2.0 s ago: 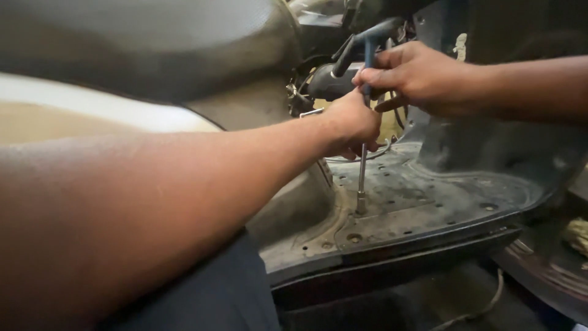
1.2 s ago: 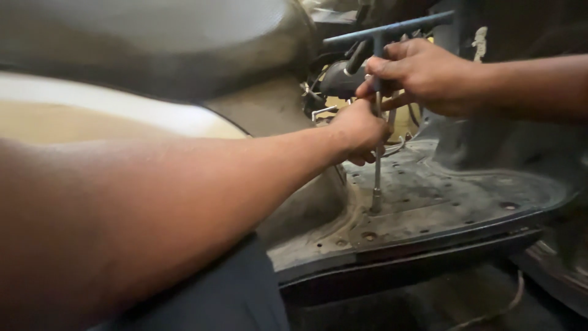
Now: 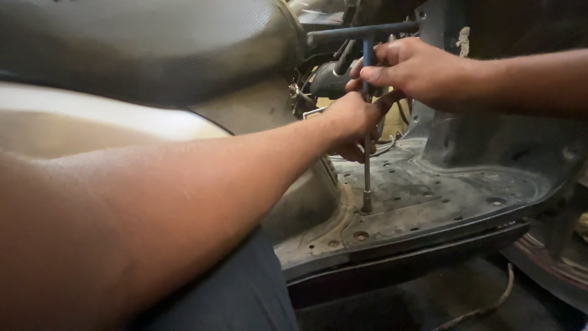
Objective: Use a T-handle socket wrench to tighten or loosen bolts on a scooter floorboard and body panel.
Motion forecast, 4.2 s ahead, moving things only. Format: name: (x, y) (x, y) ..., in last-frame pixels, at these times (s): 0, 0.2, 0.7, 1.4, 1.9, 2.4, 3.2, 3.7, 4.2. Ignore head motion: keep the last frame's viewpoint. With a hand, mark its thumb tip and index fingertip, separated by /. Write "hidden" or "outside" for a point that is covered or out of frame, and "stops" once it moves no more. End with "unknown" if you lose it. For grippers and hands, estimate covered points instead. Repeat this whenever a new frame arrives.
left hand: (390, 100)/(375, 119) (389, 111)/(371, 96) (383, 123)/(370, 105) (366, 107)/(362, 110) (364, 106)/(363, 94) (374, 115)/(362, 105) (366, 102)/(361, 114) (364, 107)/(359, 116) (360, 105)/(360, 113)

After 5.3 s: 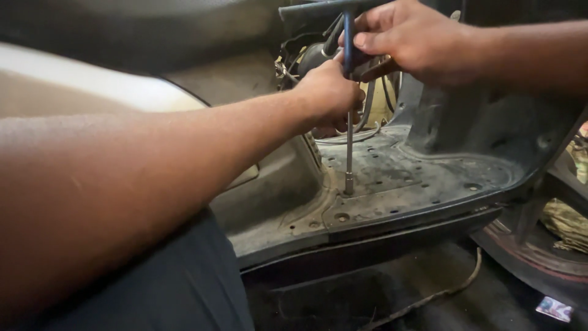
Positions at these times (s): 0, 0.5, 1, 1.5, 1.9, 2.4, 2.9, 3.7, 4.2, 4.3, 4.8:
left hand: (360, 94)/(353, 77) (365, 96)/(357, 91) (364, 99)/(357, 90) (363, 99)/(362, 97) (363, 100)/(363, 107) (361, 105)/(358, 90) (361, 103)/(358, 99) (364, 85)/(357, 80) (367, 94)/(358, 99) (369, 92)/(361, 92) (366, 100)/(364, 97)
right hand: (353, 41)/(341, 49) (349, 49)/(341, 54) (344, 54)/(344, 62) (350, 50)/(334, 59) (347, 48)/(337, 64) (343, 53)/(346, 69) (343, 55)/(344, 67) (351, 49)/(341, 62) (346, 52)/(351, 67) (349, 52)/(344, 63) (346, 54)/(347, 67)

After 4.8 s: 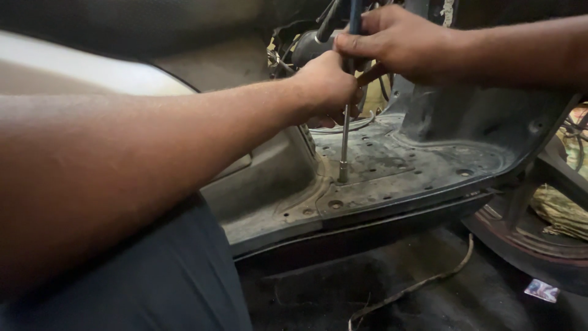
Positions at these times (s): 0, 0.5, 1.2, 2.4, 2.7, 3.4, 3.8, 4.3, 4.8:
left hand: (358, 91)/(356, 88) (352, 92)/(353, 91) (359, 86)/(352, 90) (352, 90)/(350, 89) (352, 88)/(352, 94) (352, 94)/(348, 81) (351, 94)/(347, 81) (354, 88)/(350, 68) (355, 93)/(350, 58)

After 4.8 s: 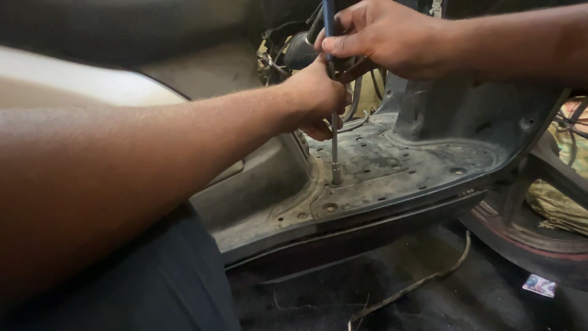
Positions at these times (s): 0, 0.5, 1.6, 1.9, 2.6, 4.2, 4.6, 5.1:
blue T-handle socket wrench: (333, 87) (343, 83) (329, 89) (329, 90) (322, 94) (326, 92) stops
left hand: (346, 96)/(340, 60) (357, 143)/(347, 158) (336, 164)/(332, 178) (336, 165)/(333, 177) (339, 168)/(326, 182) (362, 130)/(337, 161) (358, 131)/(339, 164) (352, 139)/(338, 165)
right hand: (324, 46)/(318, 54) (338, 22)/(329, 39) (323, 37)/(316, 47) (322, 36)/(313, 45) (317, 43)/(304, 46) (314, 46)/(303, 47) (311, 44)/(310, 63) (309, 38)/(301, 49)

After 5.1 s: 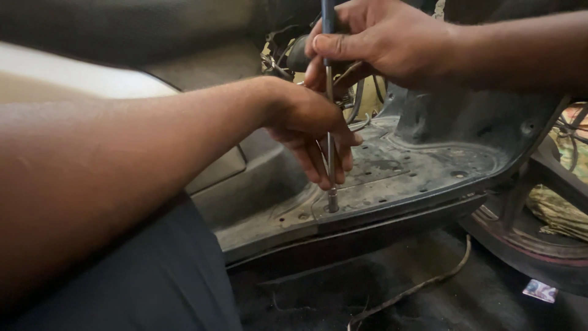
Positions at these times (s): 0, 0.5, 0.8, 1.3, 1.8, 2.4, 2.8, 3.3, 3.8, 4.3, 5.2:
left hand: (357, 142)/(342, 167) (354, 150)/(344, 170) (360, 144)/(344, 171) (360, 132)/(343, 163) (359, 140)/(342, 165) (361, 140)/(344, 165) (361, 142)/(343, 167) (355, 146)/(340, 169) (357, 142)/(344, 160) (360, 131)/(346, 153) (360, 139)/(344, 160)
right hand: (317, 41)/(308, 53) (316, 42)/(307, 62) (321, 49)/(317, 62) (322, 36)/(321, 55) (320, 43)/(314, 56) (313, 48)/(320, 62) (317, 52)/(316, 58) (310, 55)/(316, 57) (316, 50)/(312, 57) (317, 45)/(319, 48) (312, 45)/(311, 61)

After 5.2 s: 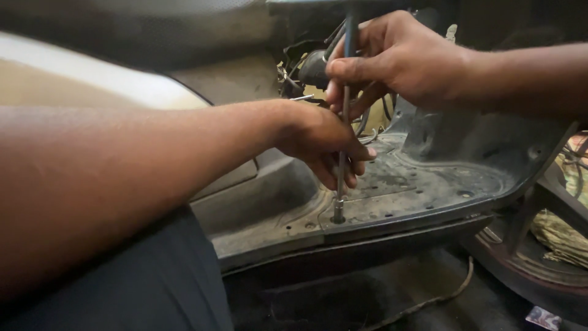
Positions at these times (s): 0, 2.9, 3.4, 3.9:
blue T-handle socket wrench: (346, 106) hidden hidden (401, 96)

